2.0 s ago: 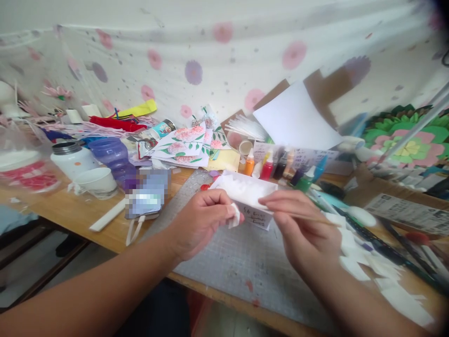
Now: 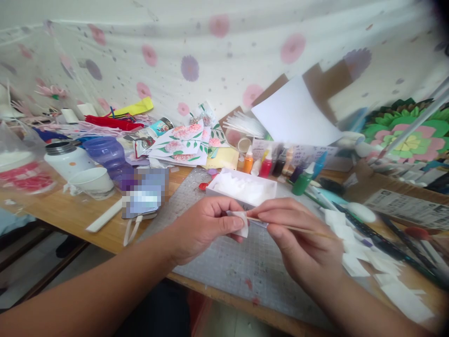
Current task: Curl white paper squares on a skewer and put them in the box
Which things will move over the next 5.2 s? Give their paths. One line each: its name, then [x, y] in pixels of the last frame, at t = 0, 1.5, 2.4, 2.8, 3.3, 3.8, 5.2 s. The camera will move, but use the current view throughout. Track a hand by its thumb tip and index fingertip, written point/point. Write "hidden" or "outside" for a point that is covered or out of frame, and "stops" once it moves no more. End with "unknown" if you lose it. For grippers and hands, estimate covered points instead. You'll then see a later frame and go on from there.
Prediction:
wooden skewer: [293, 228] [291, 230] [294, 205] [300, 191] [288, 212] [294, 184] [407, 282]
white paper square: [240, 223] [239, 224] [245, 206] [231, 182] hidden hidden hidden
left hand: [250, 223]/[245, 227] [248, 226]/[245, 229] [241, 210]/[234, 219] [239, 190]/[235, 176] [251, 200]/[249, 206] [224, 185]/[223, 188] [239, 212]/[237, 209]
right hand: [268, 225]/[257, 222] [266, 228]/[257, 226] [272, 204]/[265, 205] [285, 188]/[277, 191] [266, 211]/[260, 208] [281, 181]/[272, 185] [372, 272]/[363, 273]

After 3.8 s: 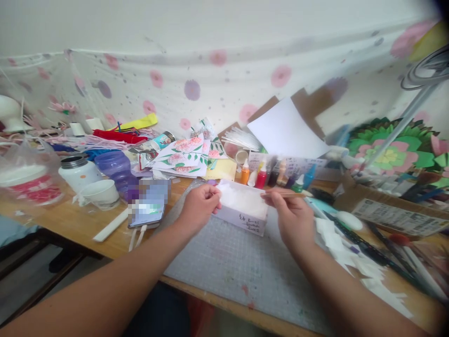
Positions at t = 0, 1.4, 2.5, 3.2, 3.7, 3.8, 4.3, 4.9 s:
wooden skewer: [285, 195] [386, 284] [271, 212] [265, 226] [273, 226] stops
white paper square: hidden [344, 268] [234, 227] [237, 230] [237, 227] [238, 226] stops
left hand: [223, 196]/[222, 199] [236, 220]/[235, 218] [231, 227]/[236, 229] [230, 229]/[238, 232] [233, 221]/[244, 224] [235, 219]/[245, 223] [236, 218]/[237, 226] [242, 227]/[240, 222]
right hand: [273, 192]/[266, 195] [357, 275]/[350, 278] [264, 217]/[258, 215] [254, 229]/[247, 227] [259, 229]/[251, 228] [259, 227]/[251, 225] [260, 224]/[256, 221] [256, 225]/[248, 225]

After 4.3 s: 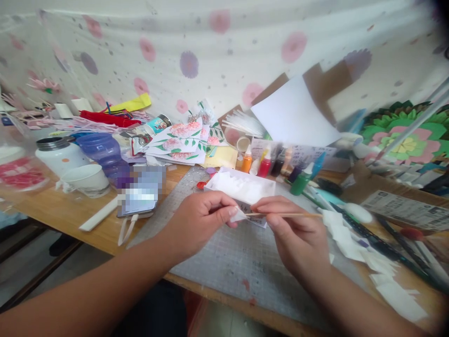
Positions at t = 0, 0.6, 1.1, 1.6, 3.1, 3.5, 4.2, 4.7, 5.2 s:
wooden skewer: [283, 215] [281, 217] [294, 195] [291, 212] [292, 206] [297, 208] [297, 228] [288, 225] [294, 210]
white paper square: [239, 214] [239, 215] [254, 197] [250, 209] [246, 203] [250, 208] [239, 209] [240, 216] [245, 204]
left hand: [238, 210]/[239, 219] [244, 220]/[242, 215] [231, 186]/[228, 180] [248, 200]/[246, 217] [234, 198]/[231, 207] [243, 193]/[242, 188] [248, 203]/[248, 204] [251, 200]/[248, 211] [253, 218]/[249, 212]
right hand: [266, 218]/[262, 214] [261, 218]/[253, 219] [278, 193]/[274, 197] [270, 212]/[266, 211] [272, 203]/[264, 206] [278, 207]/[271, 207] [270, 225]/[263, 219] [266, 224]/[258, 224] [275, 212]/[272, 210]

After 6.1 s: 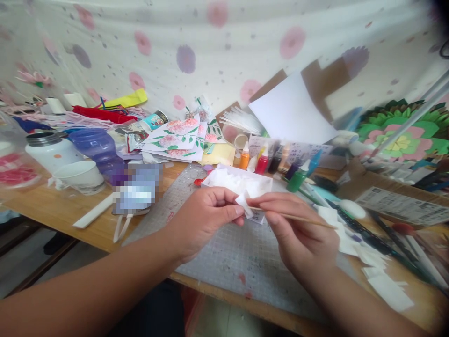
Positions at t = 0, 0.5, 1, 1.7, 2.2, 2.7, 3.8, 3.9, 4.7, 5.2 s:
wooden skewer: [292, 217] [294, 206] [292, 205] [291, 205] [292, 209] [291, 208] [296, 185] [295, 181] [283, 201] [283, 199]
right hand: [265, 215]/[259, 210] [271, 209]/[269, 205] [273, 210]/[269, 208] [276, 206]/[268, 202] [268, 210]/[261, 207] [268, 211]/[264, 208] [275, 182]/[270, 184] [281, 179]/[276, 180] [266, 205]/[262, 205] [269, 201]/[262, 202]

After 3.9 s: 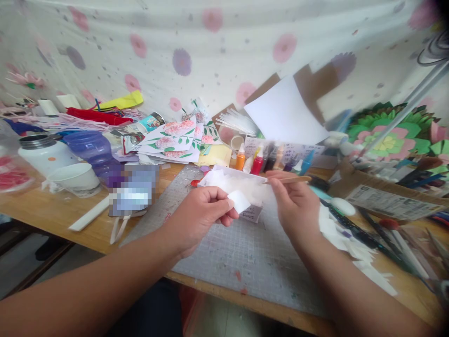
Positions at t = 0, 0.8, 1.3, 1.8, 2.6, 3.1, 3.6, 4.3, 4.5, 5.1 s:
wooden skewer: [288, 181] [275, 200] [275, 198] [274, 197] [249, 231] [237, 226] [273, 185] [269, 213] [271, 213] [272, 206]
white paper square: [239, 201] [238, 205] [238, 206] [238, 206] [212, 181] [218, 198] [219, 190] [232, 212] [233, 211] [235, 209]
white paper square: hidden hidden hidden hidden [228, 224] [239, 202] [248, 183] hidden hidden hidden
left hand: [235, 205]/[232, 213] [241, 205]/[239, 215] [240, 205]/[238, 216] [240, 206]/[238, 215] [215, 188]/[211, 195] [220, 201]/[218, 205] [216, 194]/[212, 200] [233, 213]/[232, 218] [233, 212]/[235, 220] [236, 211]/[235, 218]
right hand: [274, 180]/[270, 180] [260, 204]/[255, 204] [262, 200]/[255, 201] [262, 201]/[254, 200] [232, 235]/[234, 245] [230, 230]/[226, 235] [258, 184]/[258, 190] [249, 212]/[240, 213] [249, 214]/[241, 215] [253, 208]/[247, 210]

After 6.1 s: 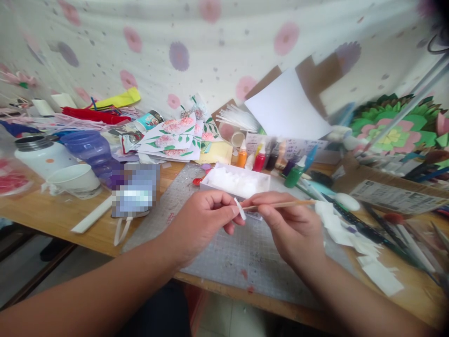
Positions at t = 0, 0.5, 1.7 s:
wooden skewer: [279, 205] [280, 201] [286, 195]
left hand: [242, 209]/[241, 219] [242, 209]/[242, 219] [126, 223]/[138, 213]
right hand: [259, 207]/[253, 208] [264, 205]/[259, 206] [264, 193]/[258, 199]

